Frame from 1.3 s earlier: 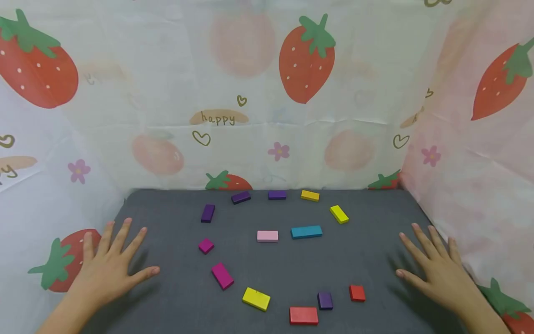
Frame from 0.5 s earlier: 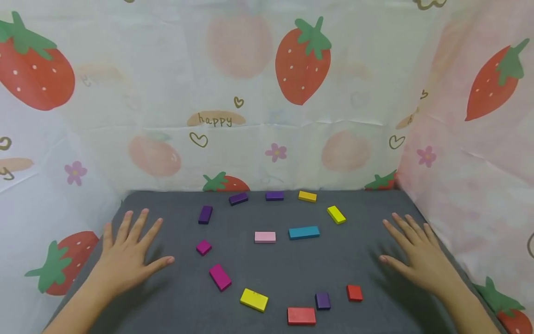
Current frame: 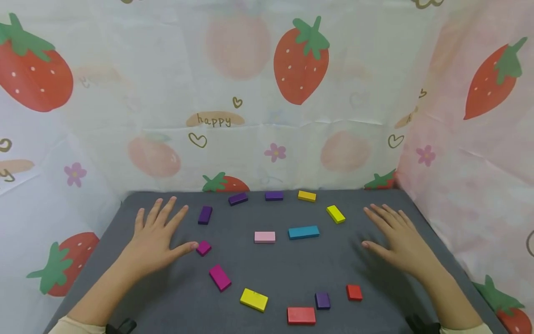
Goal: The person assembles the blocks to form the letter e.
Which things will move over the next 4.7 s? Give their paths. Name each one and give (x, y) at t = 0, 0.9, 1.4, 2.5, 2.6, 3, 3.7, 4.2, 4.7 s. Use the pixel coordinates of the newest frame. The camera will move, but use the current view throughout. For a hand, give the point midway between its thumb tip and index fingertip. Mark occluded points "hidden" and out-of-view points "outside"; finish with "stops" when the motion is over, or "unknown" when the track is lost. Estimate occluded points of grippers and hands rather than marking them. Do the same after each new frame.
left hand: (194, 221) (238, 212) (250, 213) (266, 227) (267, 228) (268, 231) stops
right hand: (354, 223) (324, 209) (307, 209) (292, 223) (292, 224) (290, 227) (291, 228) (290, 228) (285, 229)

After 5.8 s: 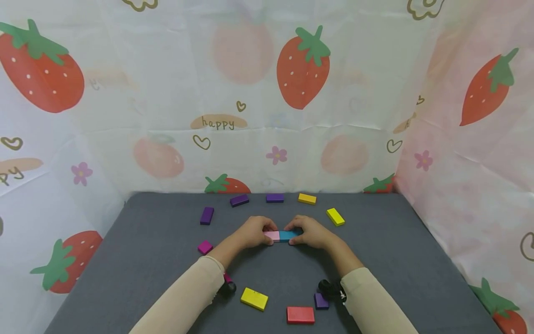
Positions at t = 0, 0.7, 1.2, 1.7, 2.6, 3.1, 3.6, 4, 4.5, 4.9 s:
narrow lemon-yellow block: (335, 217) (335, 217) (335, 217) (335, 217) (335, 217) (333, 217) (333, 216) (328, 212) (317, 212) (310, 216)
right hand: (282, 231) (282, 231) (284, 230) (297, 216) (322, 205) (324, 208) (324, 209) (319, 206) (308, 206) (302, 209)

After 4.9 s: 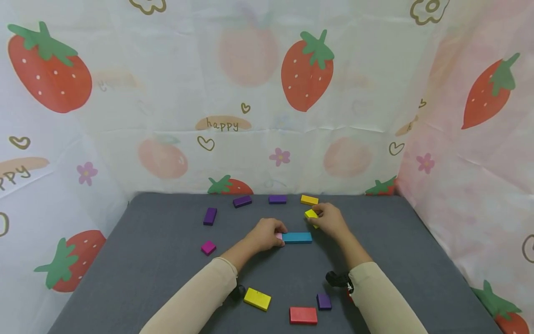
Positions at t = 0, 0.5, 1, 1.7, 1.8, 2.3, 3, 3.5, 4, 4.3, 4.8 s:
right hand: (305, 211) (300, 214) (298, 215) (300, 216) (299, 216) (299, 215) (304, 200) stops

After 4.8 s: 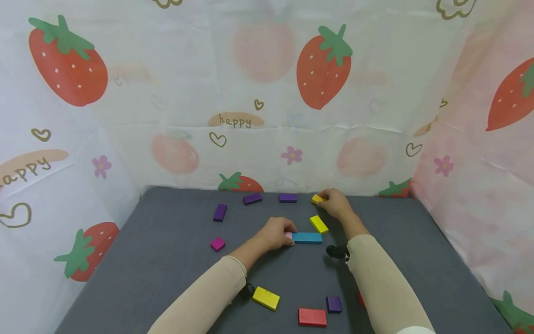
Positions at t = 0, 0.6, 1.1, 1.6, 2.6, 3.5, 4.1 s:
golden-yellow block: (319, 200) (314, 201) (306, 204) (301, 209) stops
right hand: (312, 197) (306, 197) (298, 200) (294, 204) stops

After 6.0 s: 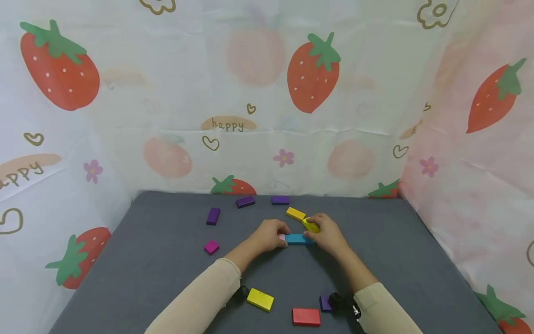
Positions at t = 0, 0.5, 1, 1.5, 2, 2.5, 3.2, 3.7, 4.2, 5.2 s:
left hand: (285, 234) (285, 234) (286, 232) (276, 206) (274, 196) (274, 196) (273, 197) (270, 200) (270, 204) (271, 205)

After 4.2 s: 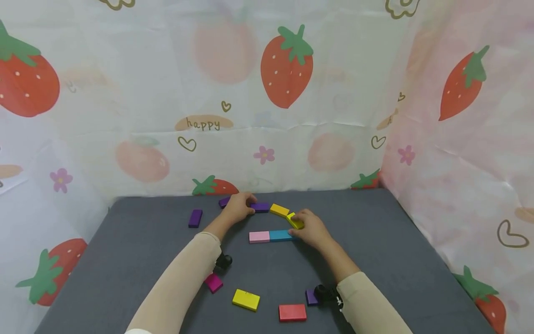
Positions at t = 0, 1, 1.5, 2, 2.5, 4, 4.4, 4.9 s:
left hand: (254, 203) (255, 203) (255, 203) (255, 203) (254, 203) (224, 196) stops

